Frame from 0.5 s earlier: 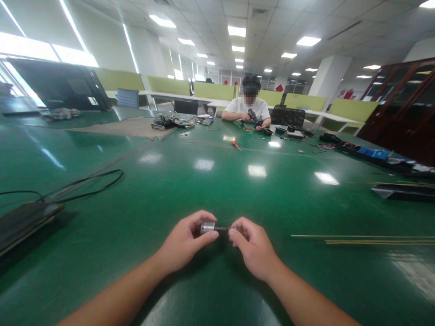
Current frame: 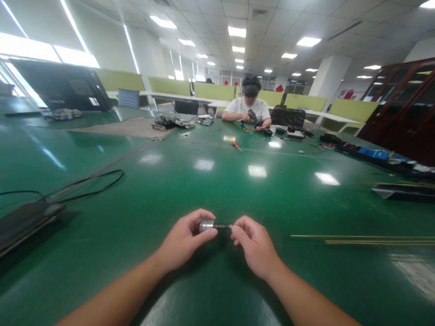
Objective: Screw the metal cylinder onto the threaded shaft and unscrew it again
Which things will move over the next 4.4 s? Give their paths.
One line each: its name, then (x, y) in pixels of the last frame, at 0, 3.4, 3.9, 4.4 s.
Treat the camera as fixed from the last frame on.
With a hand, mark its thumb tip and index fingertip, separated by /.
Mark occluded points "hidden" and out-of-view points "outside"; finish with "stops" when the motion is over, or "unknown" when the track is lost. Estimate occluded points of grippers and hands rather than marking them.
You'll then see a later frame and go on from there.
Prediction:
metal cylinder with threaded shaft: hidden outside (86, 282) (144, 246)
right hand: (233, 227)/(234, 236) (194, 311)/(191, 297) (192, 321)/(190, 293) (210, 277)/(209, 253)

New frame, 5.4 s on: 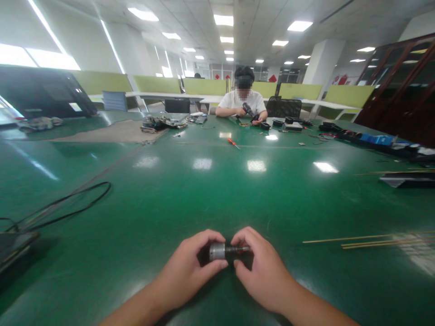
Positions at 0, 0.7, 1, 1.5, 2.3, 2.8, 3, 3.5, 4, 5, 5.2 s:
metal cylinder with threaded shaft: (222, 252) (222, 252) (222, 253) (222, 252) (221, 251) (221, 250) (221, 249) (219, 249) (218, 248) (216, 244) (215, 244)
left hand: (223, 261)/(225, 248) (224, 263)/(226, 249) (223, 263)/(225, 249) (223, 262)/(226, 249) (222, 261)/(225, 248) (223, 259)/(224, 249) (224, 258)/(225, 248) (224, 259)/(224, 248) (222, 257)/(222, 246) (219, 253)/(219, 243) (219, 252)/(219, 242)
right hand: (243, 264)/(234, 251) (233, 260)/(229, 257) (235, 258)/(231, 256) (235, 260)/(233, 258) (236, 257)/(234, 256) (236, 258)/(234, 255) (235, 258)/(234, 255) (235, 256)/(234, 255) (236, 254)/(235, 255) stops

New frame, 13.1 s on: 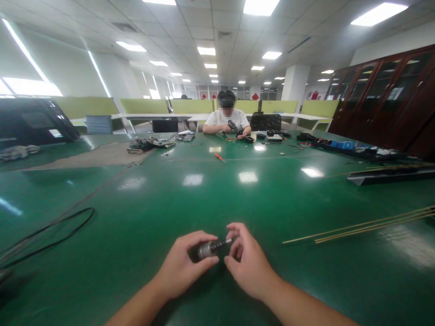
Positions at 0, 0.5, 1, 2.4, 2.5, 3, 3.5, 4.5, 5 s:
small coil spring: (219, 244) (226, 248) (224, 244) (225, 246) (226, 247) stops
right hand: (230, 262)/(227, 231) (229, 260)/(223, 244) (226, 259)/(223, 246) (222, 257)/(221, 253) (223, 258)/(221, 250) (222, 254)/(220, 250) (222, 255)/(222, 255) stops

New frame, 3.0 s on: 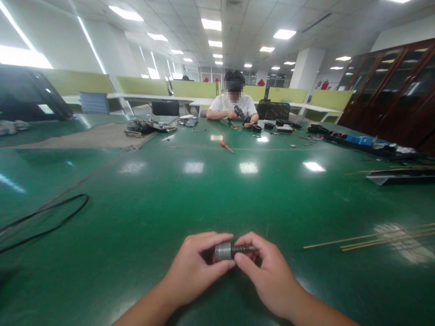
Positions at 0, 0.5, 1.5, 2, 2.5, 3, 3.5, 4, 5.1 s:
right hand: (237, 258)/(234, 252) (237, 259)/(236, 258) (238, 258)/(237, 258) (239, 258)/(239, 258) (240, 255)/(241, 259) (240, 255)/(241, 259) (240, 254)/(242, 258) (241, 254)/(242, 256) (243, 250)/(245, 252)

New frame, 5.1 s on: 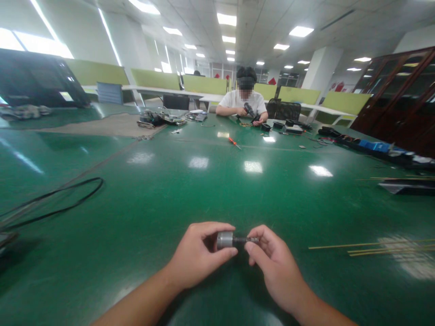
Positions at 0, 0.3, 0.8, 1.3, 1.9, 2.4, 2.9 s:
metal cylinder with threaded shaft: (229, 239) (229, 238) (227, 236) (227, 235) (226, 234) (224, 230) (214, 214)
left hand: (234, 251)/(236, 234) (234, 248)/(235, 232) (234, 247)/(233, 232) (234, 245)/(233, 231) (234, 244)/(232, 229) (232, 239)/(229, 226) (220, 217)/(202, 227)
right hand: (247, 243)/(248, 245) (248, 240)/(249, 243) (249, 239)/(251, 243) (252, 237)/(253, 239) (252, 236)/(253, 239) (258, 230)/(254, 239) (261, 227)/(258, 257)

